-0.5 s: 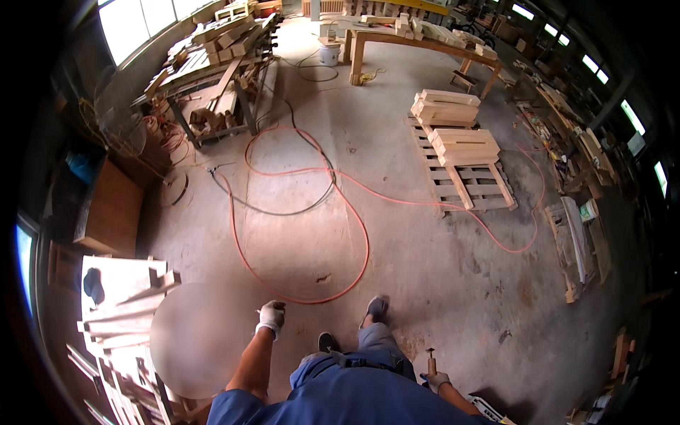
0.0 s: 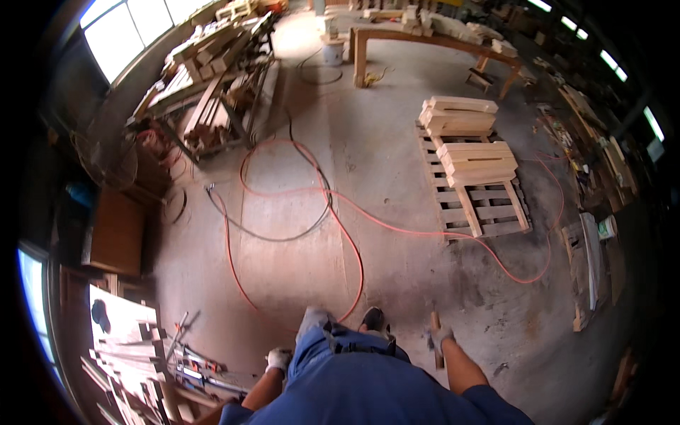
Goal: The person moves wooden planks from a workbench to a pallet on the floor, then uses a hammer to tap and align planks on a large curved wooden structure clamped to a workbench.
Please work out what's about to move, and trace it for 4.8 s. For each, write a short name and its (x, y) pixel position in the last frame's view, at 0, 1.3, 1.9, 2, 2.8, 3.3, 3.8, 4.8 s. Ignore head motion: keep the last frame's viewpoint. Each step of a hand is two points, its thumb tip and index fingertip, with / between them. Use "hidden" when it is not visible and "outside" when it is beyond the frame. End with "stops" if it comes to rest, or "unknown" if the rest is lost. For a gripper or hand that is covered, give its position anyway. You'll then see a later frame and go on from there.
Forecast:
wooden-handled hammer: (436, 327) (421, 174) (424, 118) (419, 121) (397, 88) (398, 69) (383, 41) (339, 19)
left hand: (290, 352)/(291, 349) (295, 202)/(293, 205) (313, 145)/(314, 147) (315, 138)/(316, 139) (308, 85)/(309, 86) (340, 67)/(341, 68) (320, 66)/(320, 68) (330, 25)/(333, 28)
right hand: (430, 324)/(431, 332) (415, 176)/(418, 180) (416, 112)/(419, 115) (414, 123)/(417, 125) (394, 89)/(396, 92) (394, 68)/(397, 73) (378, 42)/(380, 44) (341, 20)/(342, 21)

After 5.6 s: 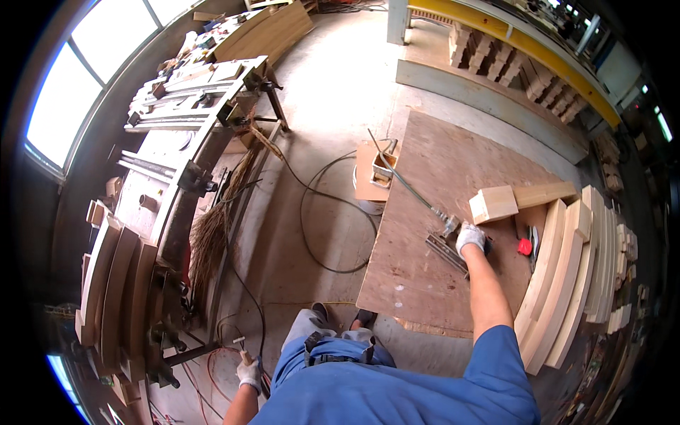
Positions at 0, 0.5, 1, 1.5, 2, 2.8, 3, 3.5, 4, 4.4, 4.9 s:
wooden-handled hammer: (245, 357) (253, 336) (233, 294) (241, 287) (258, 286) (193, 240) (184, 187) (246, 116) (307, 79) (326, 58) (336, 39)
pneumatic nail gun with air hose: (457, 244) (463, 237) (387, 106) (282, 60) (212, 107) (183, 145) (184, 140) (184, 140) hidden hidden hidden
left hand: (258, 357)/(257, 360) (264, 339)/(259, 343) (242, 295)/(241, 302) (251, 283)/(252, 291) (264, 278)/(269, 287) (200, 235)/(197, 238) (192, 186)/(190, 183) (255, 119)/(253, 116) (313, 84)/(316, 81) (329, 62)/(332, 61) (340, 43)/(342, 42)
right hand: (465, 230)/(465, 228) (469, 230)/(474, 223) (397, 102)/(398, 100) (283, 56)/(283, 58) (208, 99)/(207, 101) (186, 137)/(185, 140) (209, 150)/(212, 155) (340, 184)/(345, 189) (397, 149)/(405, 154) (426, 164)/(441, 178) (424, 178)/(440, 186)

